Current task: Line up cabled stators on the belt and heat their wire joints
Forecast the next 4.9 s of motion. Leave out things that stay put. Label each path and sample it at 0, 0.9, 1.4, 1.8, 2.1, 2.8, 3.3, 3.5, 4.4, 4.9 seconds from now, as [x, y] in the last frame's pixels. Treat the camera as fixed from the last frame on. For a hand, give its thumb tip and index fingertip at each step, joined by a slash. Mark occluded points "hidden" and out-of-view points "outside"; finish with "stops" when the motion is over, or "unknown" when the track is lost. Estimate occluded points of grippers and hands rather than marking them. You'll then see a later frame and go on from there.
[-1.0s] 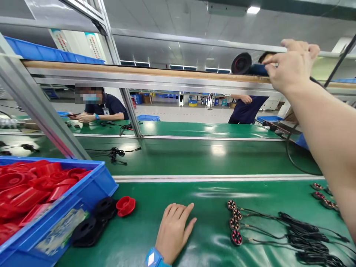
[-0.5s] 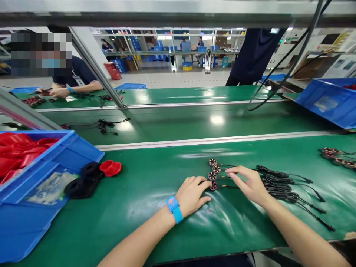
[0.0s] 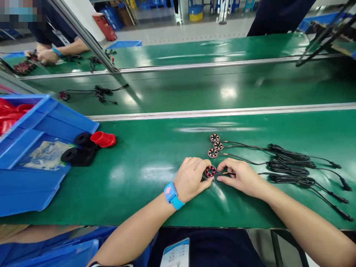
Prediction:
pink stator with black cable: [210, 172] [207, 181] stops
copper-wound stator with black cable: [213, 153] [213, 153] [206, 162] [207, 164] [205, 167] stops
copper-wound stator with black cable: [218, 146] [218, 146] [218, 146] [218, 146] [218, 146] [213, 149] [212, 151] [213, 152] [208, 153] [208, 153]
left hand: [211, 174]/[211, 167] [211, 165]/[212, 154] [208, 162]/[207, 159] [211, 167]/[209, 158] [207, 158]/[209, 153] [209, 148]/[211, 146] [214, 153]/[215, 145] [216, 156]/[216, 147] [213, 142]/[216, 133] [214, 140]/[217, 133]
right hand: [218, 177]/[218, 172] [229, 158]/[226, 150] [214, 167]/[212, 160] [216, 159]/[215, 163] [233, 143]/[227, 143] [219, 156]/[216, 149] [221, 147]/[220, 151] [222, 145]/[221, 151] [218, 147]/[215, 135] [224, 135]/[225, 140]

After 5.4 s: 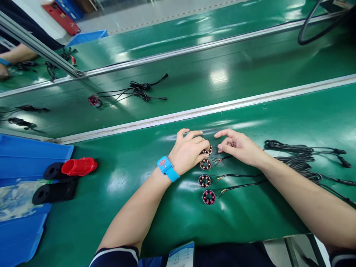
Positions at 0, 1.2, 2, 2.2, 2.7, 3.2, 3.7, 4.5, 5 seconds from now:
pink stator with black cable: [209, 197] [209, 197] [209, 197] [209, 197] [209, 197] [209, 197] [208, 192] [237, 139] [320, 108]
copper-wound stator with black cable: [205, 180] [205, 180] [205, 180] [205, 180] [205, 180] [205, 180] [204, 176] [243, 133] hidden
copper-wound stator with black cable: [205, 164] [205, 164] [205, 164] [205, 164] [205, 164] [205, 164] [205, 162] [250, 129] hidden
copper-wound stator with black cable: [207, 149] [204, 153] [206, 153] [206, 153] [205, 152] [205, 152] [204, 150] [251, 122] hidden
left hand: [208, 154]/[208, 151] [211, 152]/[212, 153] [214, 152]/[212, 153] [213, 152]/[212, 154] [204, 162]/[199, 159] [185, 159]/[184, 159] [188, 175]/[186, 160] [244, 151]/[249, 124] [250, 225]/[259, 193]

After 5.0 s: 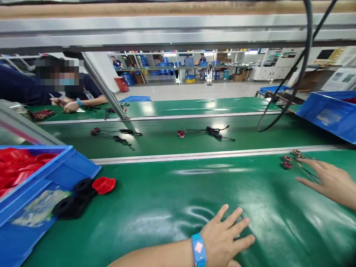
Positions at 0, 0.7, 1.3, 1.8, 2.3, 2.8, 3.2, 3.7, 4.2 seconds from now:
pink stator with black cable: [181, 135] [188, 136] [192, 145] [206, 201] [208, 212] [216, 210] [216, 208] [220, 211] [222, 213]
pink stator with black cable: [180, 132] [189, 133] [193, 143] [209, 192] stops
left hand: outside/[251, 231] [190, 140]/[189, 135] [192, 150]/[193, 148] [205, 210]/[206, 205] [210, 217]/[209, 210] [213, 217]/[214, 206] [215, 217]/[215, 202] [222, 220]/[220, 206] [224, 221]/[223, 209]
right hand: [286, 172]/[285, 158] [221, 138]/[224, 129] [235, 142]/[233, 139] [281, 202]/[278, 185] [230, 217]/[222, 202] [295, 208]/[286, 204] [240, 215]/[230, 199] [228, 208]/[226, 209] [227, 204]/[229, 211]

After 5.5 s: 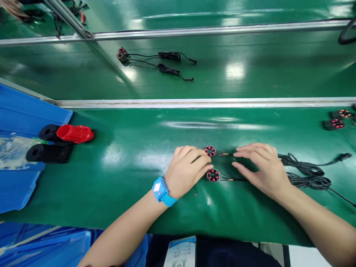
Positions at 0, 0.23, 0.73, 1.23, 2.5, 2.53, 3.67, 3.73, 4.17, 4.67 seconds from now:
pair of stators with black cables: [123, 56] [123, 56] [123, 56] [123, 56] [146, 44] [146, 46] [211, 57] [219, 63] [238, 77] [220, 124]
left hand: [214, 166]/[211, 162] [217, 156]/[214, 156] [224, 164]/[216, 156] [206, 167]/[208, 164] [202, 171]/[200, 174] [202, 171]/[200, 174] [212, 143]/[214, 122] [215, 124]/[215, 101] [229, 92]/[229, 83] [216, 133]/[217, 120]
right hand: [236, 162]/[236, 157] [235, 157]/[234, 155] [236, 158]/[235, 156] [236, 157]/[235, 155] [213, 73]/[218, 64] [214, 74]/[219, 66] [286, 123]/[303, 122] [292, 128]/[308, 128] [305, 132]/[314, 134] unknown

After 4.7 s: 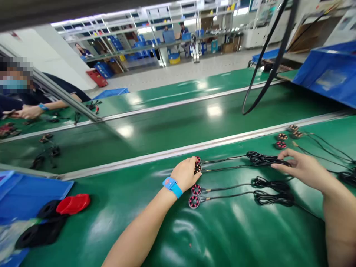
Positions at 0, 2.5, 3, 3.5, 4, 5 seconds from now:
pair of stators with black cables: [197, 165] [197, 183] stops
pair of stators with black cables: [46, 138] [46, 138] [63, 132] [69, 131] [77, 135] [122, 146]
left hand: [199, 173]/[197, 162] [79, 150]/[65, 156] [96, 148]/[85, 147] [97, 144]/[94, 143] [80, 139]/[83, 135] [137, 149]/[136, 141]

